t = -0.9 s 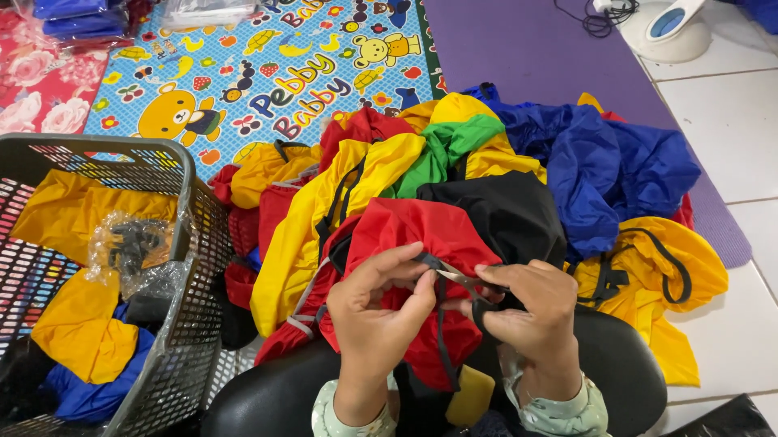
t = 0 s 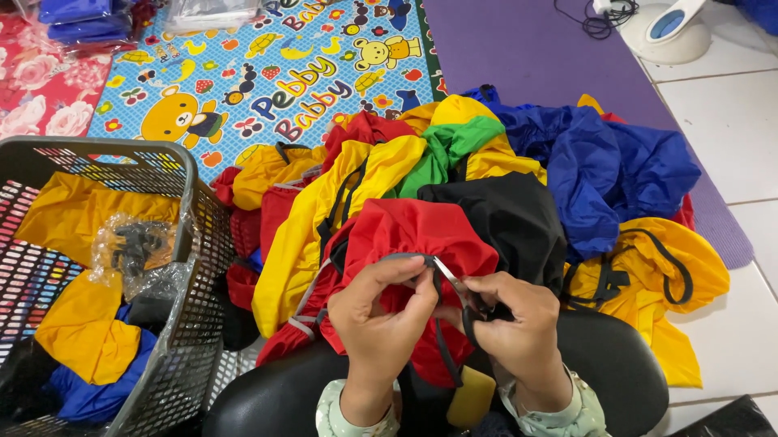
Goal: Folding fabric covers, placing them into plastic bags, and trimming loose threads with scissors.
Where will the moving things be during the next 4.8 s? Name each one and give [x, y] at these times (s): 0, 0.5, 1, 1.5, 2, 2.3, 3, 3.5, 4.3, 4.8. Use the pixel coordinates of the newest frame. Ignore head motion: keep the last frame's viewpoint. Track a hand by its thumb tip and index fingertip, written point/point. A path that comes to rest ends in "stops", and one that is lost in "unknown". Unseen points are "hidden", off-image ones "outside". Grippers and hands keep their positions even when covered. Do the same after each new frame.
red fabric cover with gray elastic trim: [413, 273] [417, 276] [416, 278] [419, 277] [416, 277] [416, 281] [436, 336] [403, 351] [352, 354] [301, 399]
black-handled scissors: [466, 297] [489, 299] [472, 295] [474, 300] [476, 295] [494, 295] outside outside outside hidden
small yellow sponge block: [470, 397] [470, 397] [470, 397] [470, 397] [470, 397] [470, 397] [470, 397] [470, 397] outside outside
left hand: [429, 270]/[422, 257] [428, 272]/[415, 259] [431, 277]/[418, 267] [433, 276]/[419, 265] [433, 274]/[422, 264] [437, 277]/[427, 268] [439, 425]/[452, 422] outside/[347, 396] outside outside
right hand: [458, 301]/[466, 282] [448, 328]/[483, 282] [436, 328]/[480, 284] [452, 318]/[486, 287] [453, 312]/[485, 282] [460, 306]/[499, 277] outside outside [425, 425]/[432, 388] outside/[453, 422]

